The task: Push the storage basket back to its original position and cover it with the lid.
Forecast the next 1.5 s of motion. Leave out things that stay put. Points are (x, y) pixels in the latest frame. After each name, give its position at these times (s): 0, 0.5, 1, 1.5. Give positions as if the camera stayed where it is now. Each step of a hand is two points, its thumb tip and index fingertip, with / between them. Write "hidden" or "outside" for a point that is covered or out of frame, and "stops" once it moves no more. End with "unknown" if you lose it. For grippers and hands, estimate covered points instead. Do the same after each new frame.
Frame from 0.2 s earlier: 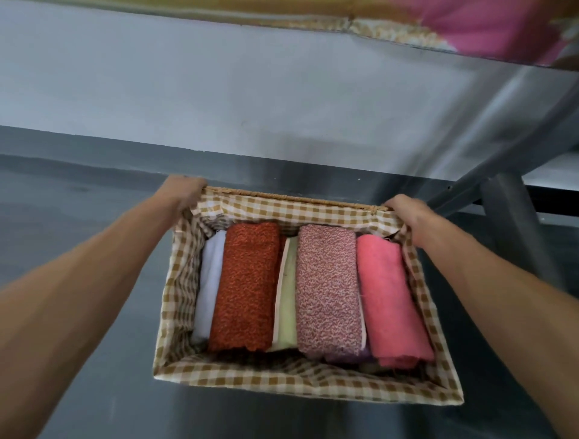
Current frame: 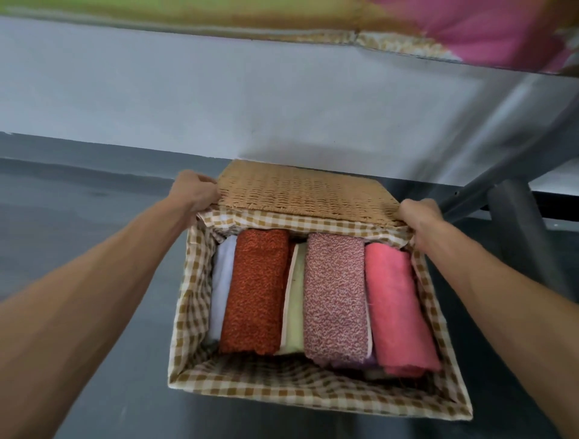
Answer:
woven wicker basket lid: (305, 193) (319, 147) (316, 243) (309, 284)
left hand: (217, 198)/(220, 190) (205, 202)/(204, 179) (157, 220)/(170, 205) (169, 304)/(182, 272)
right hand: (398, 217)/(397, 216) (417, 212)/(423, 195) (442, 238)/(425, 231) (468, 309)/(457, 287)

